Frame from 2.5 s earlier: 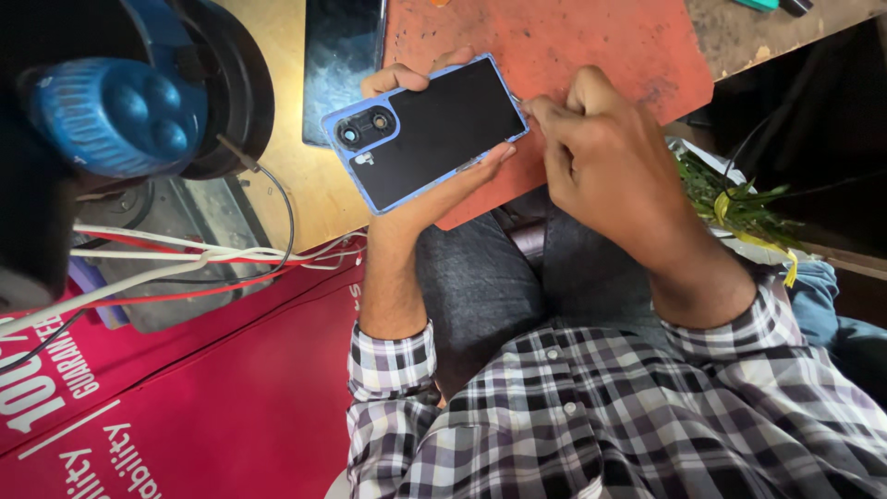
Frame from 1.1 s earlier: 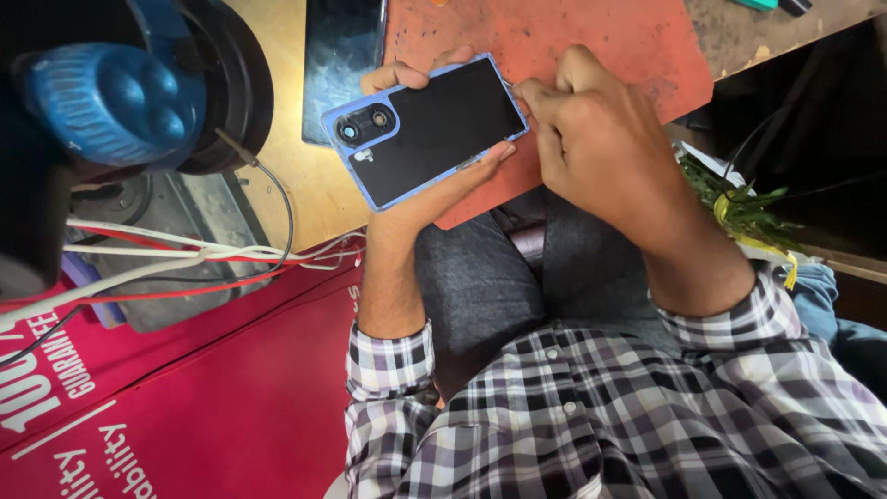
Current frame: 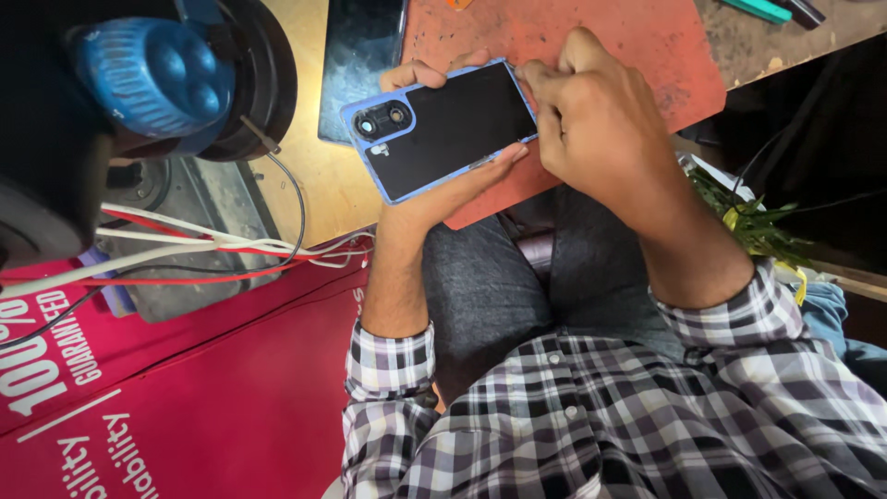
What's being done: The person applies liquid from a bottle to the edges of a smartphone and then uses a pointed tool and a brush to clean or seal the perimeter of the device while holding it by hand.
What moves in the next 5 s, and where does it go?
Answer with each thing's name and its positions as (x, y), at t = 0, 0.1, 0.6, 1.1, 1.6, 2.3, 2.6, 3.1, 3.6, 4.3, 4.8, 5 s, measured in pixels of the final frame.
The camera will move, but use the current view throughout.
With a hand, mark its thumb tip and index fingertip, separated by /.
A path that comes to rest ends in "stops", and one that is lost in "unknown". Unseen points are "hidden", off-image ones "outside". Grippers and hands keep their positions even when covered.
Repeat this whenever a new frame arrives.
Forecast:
green toothbrush: (755, 6) (755, 6) (755, 6) (755, 6) (755, 6) (755, 6) (755, 6) (755, 6) (592, 26) (563, 136) (577, 164) (551, 125)
dark metal tweezers: (518, 73) (514, 68) (500, 68) (497, 69) (498, 70) (517, 88) (544, 139) (556, 8) (569, 12) stops
right hand: (547, 104)/(527, 78) (538, 97)/(520, 72) (530, 103)/(507, 72) (524, 104)/(501, 71) (527, 109)/(507, 73) (551, 119)/(533, 96) (573, 161)/(554, 142) (605, 52)/(576, 17) (620, 53)/(624, 38) (591, 172)/(543, 111) (606, 193)/(557, 128) (577, 169)/(537, 102)

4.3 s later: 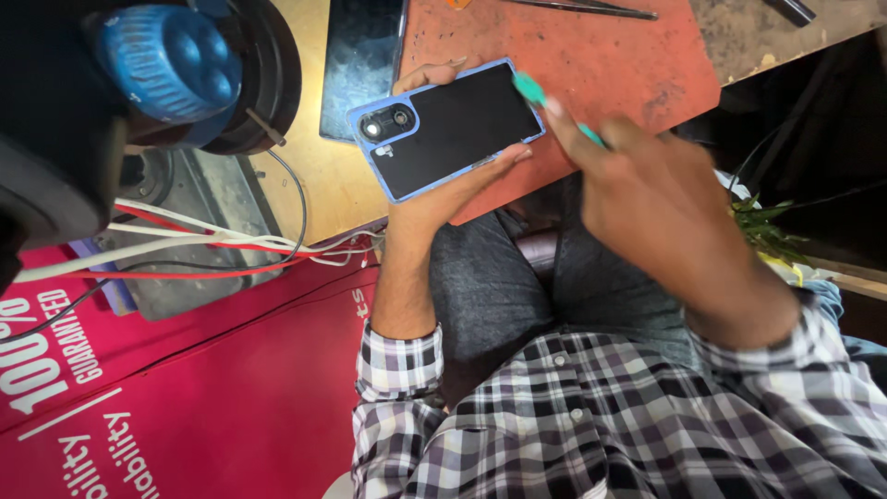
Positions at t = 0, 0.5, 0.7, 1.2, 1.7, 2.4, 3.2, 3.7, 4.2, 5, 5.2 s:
blue-edged black smartphone back housing: (448, 129) (445, 127) (445, 123) (445, 129) (445, 128) (452, 124) (446, 127) (457, 122) (492, 133) (506, 142) (503, 137)
green toothbrush: (582, 129) (597, 157) (570, 117) (591, 170) (605, 188) (561, 108) (571, 107) (577, 78) (587, 72) (564, 118) (578, 128)
left hand: (526, 155)/(448, 74) (525, 152)/(450, 74) (527, 152)/(449, 74) (527, 151)/(448, 71) (532, 148)/(450, 64) (526, 148)/(441, 51) (525, 149)/(457, 66) (497, 144)/(492, 90) (494, 86)/(484, 53) (498, 87)/(494, 73) (497, 89)/(494, 74)
right hand: (602, 167)/(555, 105) (616, 188)/(568, 123) (588, 164)/(548, 96) (603, 204)/(564, 136) (620, 220)/(574, 158) (566, 136)/(521, 75) (584, 141)/(545, 79) (551, 137)/(573, 23) (593, 113)/(574, 56) (576, 137)/(543, 95) (591, 146)/(565, 94)

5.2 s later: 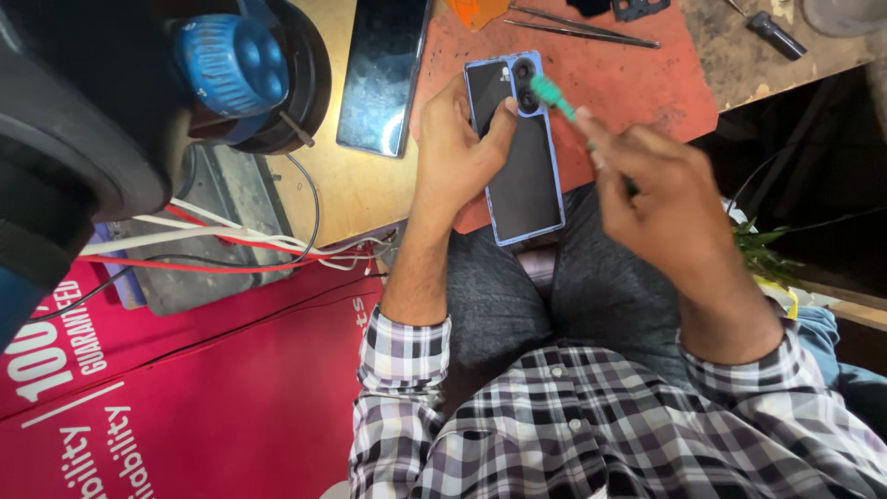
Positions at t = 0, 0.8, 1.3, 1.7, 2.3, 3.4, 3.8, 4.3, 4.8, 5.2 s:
blue-edged black smartphone back housing: (516, 148) (507, 147) (527, 188) (532, 241) (482, 109) (483, 91) (490, 91) (476, 85) (472, 92) (480, 131)
green toothbrush: (593, 141) (623, 111) (650, 91) (643, 90) (600, 139) (625, 139) (563, 97) (616, 134) (633, 164) (603, 142)
left hand: (512, 102)/(510, 87) (511, 104)/(510, 85) (535, 169)/(538, 138) (532, 218)/(532, 178) (466, 61)/(445, 39) (437, 67)/(430, 45) (501, 63)/(454, 22) (475, 56)/(431, 25) (469, 57)/(422, 33) (524, 157)/(443, 77)
right hand: (602, 160)/(579, 109) (629, 142)/(614, 97) (659, 127)/(644, 73) (660, 116)/(646, 60) (611, 170)/(587, 116) (625, 167)/(611, 115) (578, 121)/(546, 69) (626, 156)/(597, 111) (641, 186)/(614, 138) (611, 169)/(586, 120)

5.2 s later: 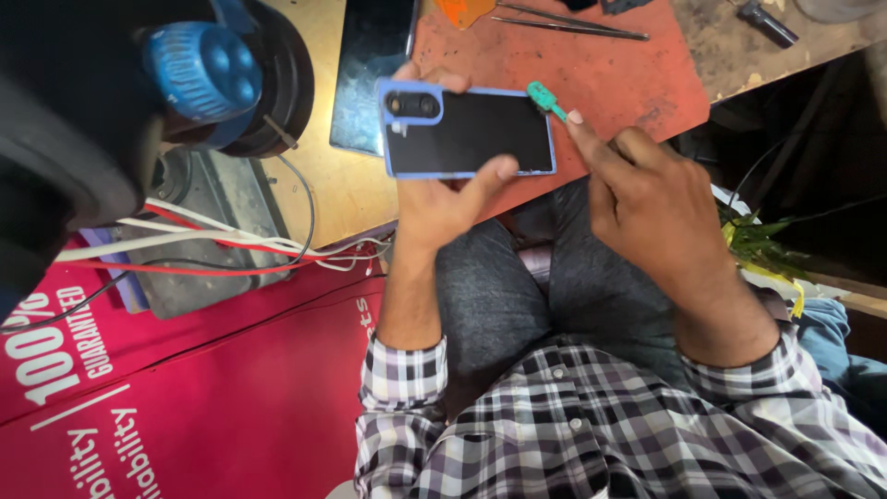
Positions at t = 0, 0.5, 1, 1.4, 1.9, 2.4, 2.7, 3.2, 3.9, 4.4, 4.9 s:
blue-edged black smartphone back housing: (466, 130) (470, 166) stops
green toothbrush: (588, 139) (583, 130) (685, 9) (695, 14) (710, 21) stops
dark metal tweezers: (568, 24) (568, 24) (568, 24) (594, 25) (640, 63) (632, 126) (599, 142) stops
left hand: (510, 156)/(427, 77) (535, 200)/(466, 122) (532, 195)/(431, 136) (540, 194)/(430, 123) (545, 197)/(449, 122) (542, 199)/(456, 125) (535, 205)/(447, 130) (533, 204)/(446, 131) (535, 203)/(450, 131) (533, 200)/(438, 140) (534, 200)/(438, 140)
right hand: (600, 165)/(572, 117) (590, 168)/(563, 120) (660, 76)/(649, 14) (634, 50)/(637, 29) (605, 68)/(620, 60) (588, 106)/(598, 97) (551, 119)/(555, 111) (547, 118)/(554, 113) (551, 122)/(567, 123) stops

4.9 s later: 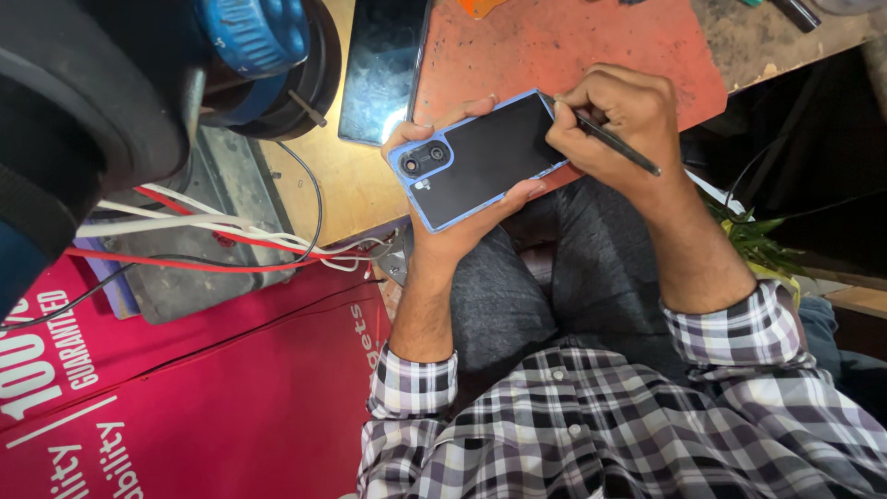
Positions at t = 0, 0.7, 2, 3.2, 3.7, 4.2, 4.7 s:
dark metal tweezers: (601, 134) (601, 138) (612, 132) (609, 136) (616, 140) (636, 126) (627, 137)
left hand: (541, 190)/(446, 126) (544, 187)/(453, 120) (537, 189)/(457, 121) (539, 191)/(476, 121) (540, 188)/(469, 118) (545, 184)/(453, 117) (542, 185)/(455, 113)
right hand: (559, 109)/(571, 111) (559, 111)/(575, 115) (566, 109)/(588, 119) (561, 113)/(585, 118) (569, 115)/(592, 121) (581, 106)/(596, 111) (576, 114)/(596, 119)

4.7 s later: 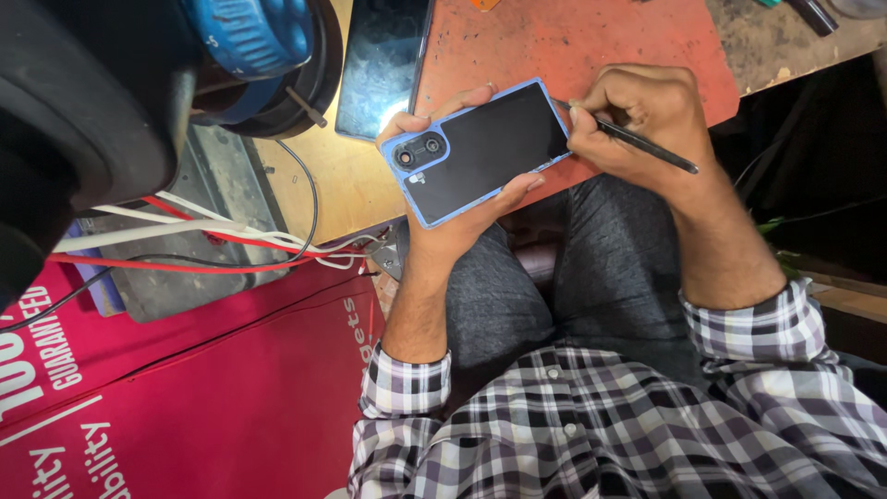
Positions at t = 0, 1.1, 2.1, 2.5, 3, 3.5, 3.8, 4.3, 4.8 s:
dark metal tweezers: (626, 136) (635, 129) (625, 127) (621, 123) (622, 123) (609, 123) (599, 127) (601, 126) (621, 133)
right hand: (575, 112)/(595, 118) (576, 115)/(598, 126) (574, 115)/(593, 121) (567, 107)/(584, 116) (567, 99)/(577, 104) (558, 102)/(567, 104) (553, 104)/(563, 100) (556, 104)/(568, 102) (568, 111)/(582, 118)

